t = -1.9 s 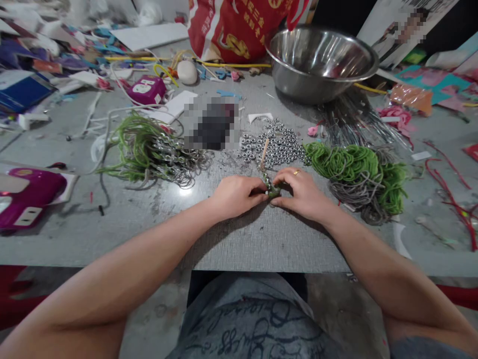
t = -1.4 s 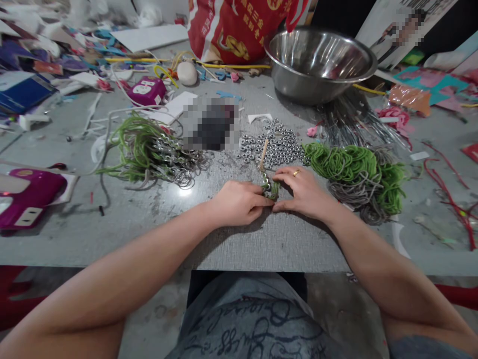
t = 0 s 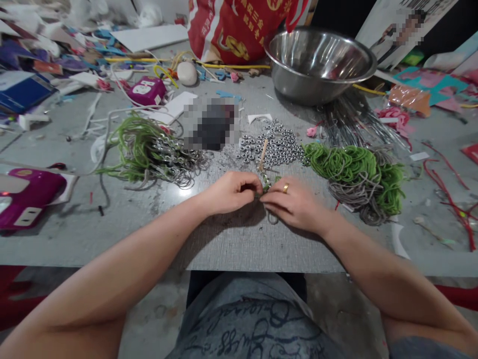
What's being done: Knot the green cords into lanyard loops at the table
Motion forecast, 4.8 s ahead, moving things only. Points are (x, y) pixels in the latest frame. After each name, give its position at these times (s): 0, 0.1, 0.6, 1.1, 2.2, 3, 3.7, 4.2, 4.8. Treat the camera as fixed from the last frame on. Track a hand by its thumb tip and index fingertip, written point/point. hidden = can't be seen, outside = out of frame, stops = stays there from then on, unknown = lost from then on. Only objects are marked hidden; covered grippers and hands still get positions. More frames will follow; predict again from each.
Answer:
left hand: (250, 193)/(260, 199) (250, 191)/(259, 196) (258, 190)/(266, 191) (268, 192)/(267, 194) (263, 195)/(265, 198) (261, 194)/(262, 200) (264, 202)/(262, 199) (265, 205)/(262, 189) (257, 205)/(239, 173)
right hand: (265, 204)/(260, 202) (257, 214)/(252, 210) (272, 185)/(272, 190) (274, 180)/(275, 184) (268, 204)/(270, 200) (270, 203)/(269, 204) (270, 209)/(267, 210) (268, 206)/(266, 181) (270, 203)/(286, 172)

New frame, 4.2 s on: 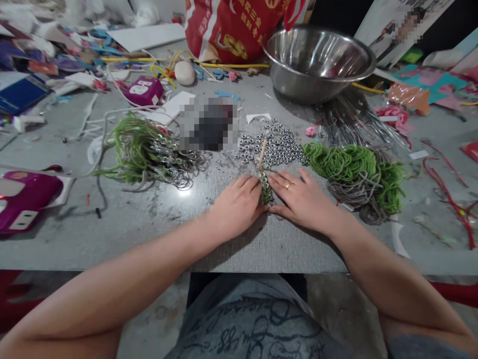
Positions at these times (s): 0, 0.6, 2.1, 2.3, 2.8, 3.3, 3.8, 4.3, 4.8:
left hand: (265, 205)/(262, 189) (257, 205)/(239, 173) (244, 199)/(259, 193) (242, 197)/(258, 192) (262, 201)/(251, 190) (260, 195)/(248, 193) (259, 194)/(249, 192) (262, 195)/(268, 169) (268, 195)/(260, 166)
right hand: (268, 206)/(265, 182) (270, 203)/(285, 172) (281, 189)/(275, 192) (283, 191)/(279, 195) (270, 196)/(274, 197) (267, 219)/(262, 214) (270, 225)/(265, 211) (275, 192)/(267, 187) (270, 195)/(272, 171)

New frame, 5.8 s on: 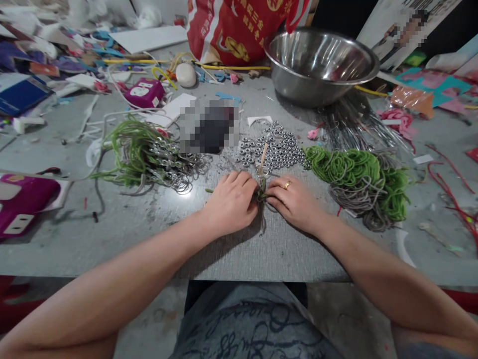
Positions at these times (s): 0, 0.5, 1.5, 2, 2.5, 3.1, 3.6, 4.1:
left hand: (253, 199)/(254, 192) (249, 193)/(253, 195) (250, 203)/(247, 205) (249, 208)/(246, 211) (254, 202)/(248, 201) (249, 207)/(245, 211) (251, 198)/(245, 203) (247, 201)/(243, 206)
right hand: (267, 198)/(265, 197) (275, 197)/(276, 201) (269, 200)/(270, 201) (265, 204)/(266, 200) (270, 204)/(271, 210) (275, 210)/(277, 216) (279, 200)/(273, 200) (284, 199)/(277, 201)

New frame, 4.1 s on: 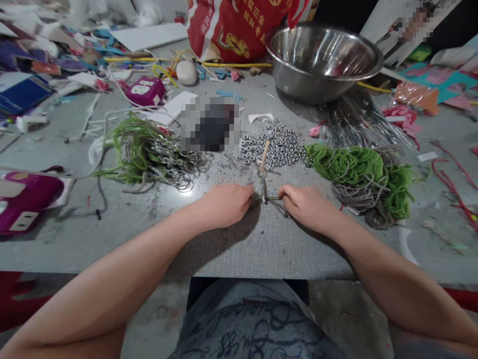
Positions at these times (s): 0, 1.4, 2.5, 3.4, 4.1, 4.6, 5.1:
knotted green and grey cord lanyard with metal clasp: (264, 194) (266, 190) (265, 168) (268, 174) (197, 150) (176, 149) (173, 149)
left hand: (248, 199)/(245, 204) (253, 178)/(248, 185) (251, 171)/(251, 163) (265, 181)/(267, 182) (199, 132)/(204, 131) (175, 129)/(178, 126) (168, 132)/(170, 130)
right hand: (286, 197)/(278, 199) (268, 168)/(264, 171) (276, 143)/(277, 146) (289, 168)/(292, 169) (269, 184)/(269, 176) (274, 181)/(271, 177) (274, 182)/(271, 179)

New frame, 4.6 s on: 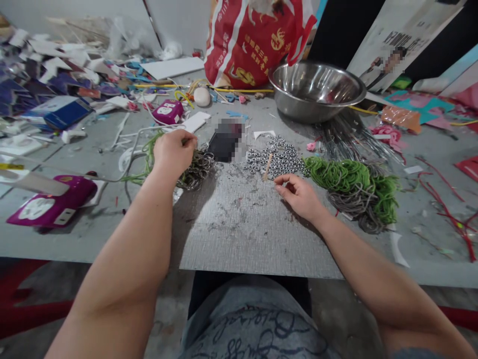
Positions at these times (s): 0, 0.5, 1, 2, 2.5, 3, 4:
black smartphone: (226, 142) (226, 142) (226, 142) (229, 137) (230, 133) (237, 137) (232, 141)
left hand: (194, 142)/(195, 141) (187, 145)/(188, 144) (174, 134)/(174, 125) (240, 146)/(225, 128) (239, 140)/(220, 127) (248, 139)/(229, 127) (268, 267)/(253, 260)
right hand: (276, 187)/(274, 184) (276, 189)/(273, 186) (275, 190)/(272, 188) (273, 194)/(270, 197) (273, 194)/(270, 199) (272, 196)/(268, 200) (201, 174)/(221, 179)

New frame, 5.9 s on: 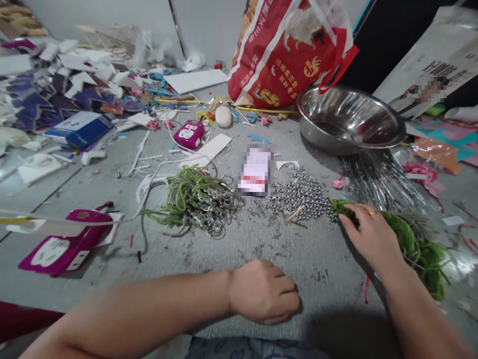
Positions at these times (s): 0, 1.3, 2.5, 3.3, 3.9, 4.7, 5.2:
loose green and grey cord strands: hidden (315, 245) (308, 252) (302, 234) (304, 229) (294, 225) (298, 220)
left hand: (295, 312)/(286, 305) (307, 247)/(304, 249) (314, 250)/(311, 255) (290, 221)/(282, 224) (277, 203)/(270, 208) (245, 184)/(245, 210) (245, 184)/(247, 216)
right hand: (341, 214)/(341, 206) (318, 250)/(307, 238) (327, 248)/(317, 232) (315, 243)/(307, 247) (332, 238)/(326, 245) (339, 227)/(334, 233) (368, 209)/(364, 228)

